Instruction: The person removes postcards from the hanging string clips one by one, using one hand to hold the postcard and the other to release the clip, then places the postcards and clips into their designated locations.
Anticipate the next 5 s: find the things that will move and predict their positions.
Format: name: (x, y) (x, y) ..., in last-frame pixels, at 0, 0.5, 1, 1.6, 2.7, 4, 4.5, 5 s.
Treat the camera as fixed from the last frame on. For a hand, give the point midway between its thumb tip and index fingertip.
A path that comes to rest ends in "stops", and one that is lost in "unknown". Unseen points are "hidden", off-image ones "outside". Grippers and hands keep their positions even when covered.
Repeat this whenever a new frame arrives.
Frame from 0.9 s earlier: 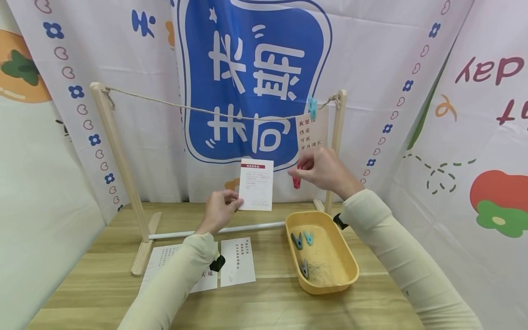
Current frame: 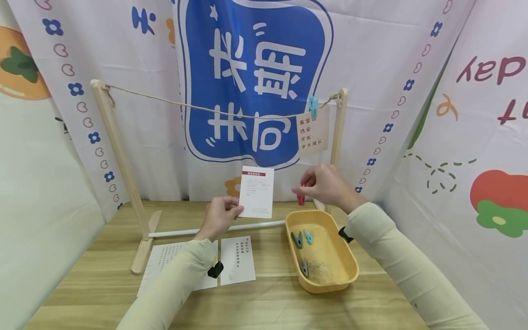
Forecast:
white postcard with red header band: (257, 192) (257, 197) (259, 203) (261, 211) (265, 233) (270, 249) stops
red clothespin: (301, 195) (303, 206) (306, 214) (311, 227) (315, 249) (315, 258) stops
left hand: (236, 207) (236, 212) (238, 217) (240, 226) (245, 245) (252, 261) (250, 264) (250, 264)
right hand: (290, 191) (292, 200) (294, 209) (301, 223) (304, 242) (303, 250) stops

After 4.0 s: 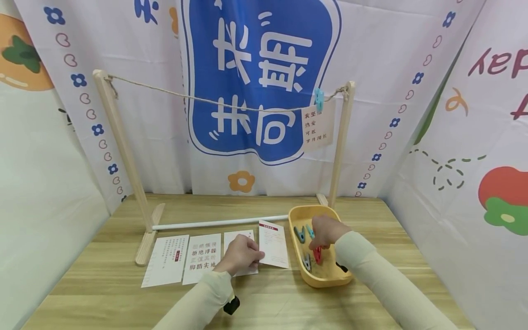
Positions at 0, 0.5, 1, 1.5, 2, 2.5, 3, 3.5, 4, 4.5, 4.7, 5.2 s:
left hand: (255, 255) (253, 259) (252, 259) (253, 259) (252, 259) (252, 254) (252, 249) (252, 238) (256, 216) (266, 193) (270, 188) (279, 180)
right hand: (306, 245) (305, 245) (306, 247) (305, 248) (304, 247) (304, 243) (302, 234) (299, 216) (303, 194) (309, 163) (312, 150) (317, 124)

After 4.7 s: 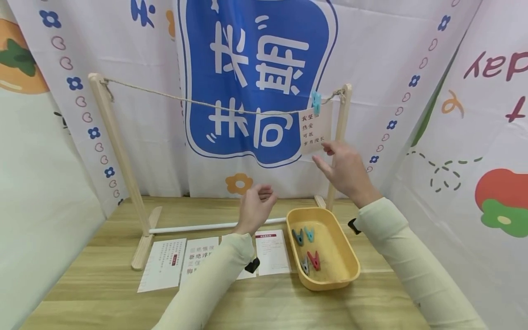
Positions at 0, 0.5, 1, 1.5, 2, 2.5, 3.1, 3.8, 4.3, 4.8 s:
left hand: (268, 191) (276, 183) (285, 173) (290, 159) (293, 151) (300, 148) (300, 147) (295, 145) stops
right hand: (309, 153) (314, 126) (315, 108) (311, 97) (308, 97) (304, 100) (306, 103) (308, 101) (310, 96) (311, 89)

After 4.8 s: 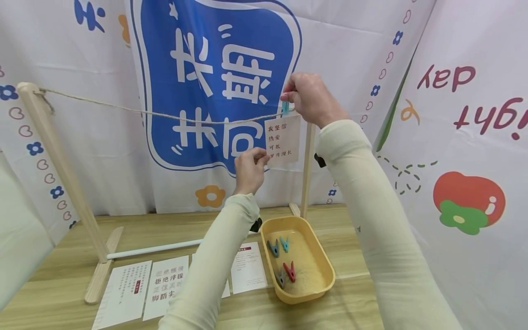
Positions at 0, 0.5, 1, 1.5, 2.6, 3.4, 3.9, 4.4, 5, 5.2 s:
white postcard with four lines of red characters: (281, 140) (280, 142) (278, 146) (274, 149) (260, 157) (250, 165) (250, 170) (248, 175) (244, 182) (242, 188)
light blue clothespin: (285, 104) (289, 111) (288, 116) (287, 125) (291, 153) (292, 172) (296, 186) (299, 196) (300, 211) (301, 217)
left hand: (262, 155) (260, 157) (258, 160) (253, 162) (238, 170) (228, 176) (229, 180) (227, 186) (222, 194) (221, 199)
right hand: (278, 98) (279, 102) (275, 109) (272, 121) (276, 149) (277, 169) (282, 182) (285, 192) (286, 207) (288, 213)

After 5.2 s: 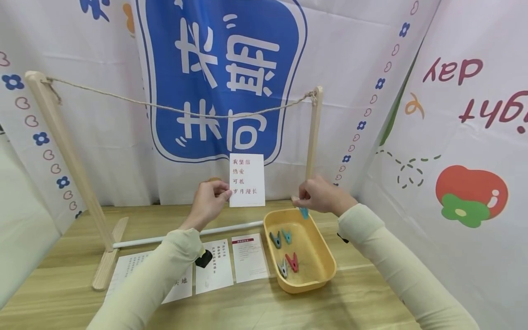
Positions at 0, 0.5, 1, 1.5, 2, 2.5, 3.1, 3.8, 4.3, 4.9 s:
white postcard with four lines of red characters: (247, 180) (245, 194) (238, 206) (232, 218) (231, 229) (232, 241) (227, 259) (225, 272) (227, 288) (230, 307)
light blue clothespin: (304, 210) (304, 225) (305, 235) (304, 245) (305, 252) (306, 256) stops
left hand: (225, 191) (223, 205) (214, 217) (208, 231) (208, 243) (207, 255) (202, 272) (200, 286) (202, 303) (204, 321)
right hand: (291, 205) (292, 219) (293, 230) (294, 239) (294, 244) (293, 247) (291, 248) (292, 244) (290, 245) (284, 253)

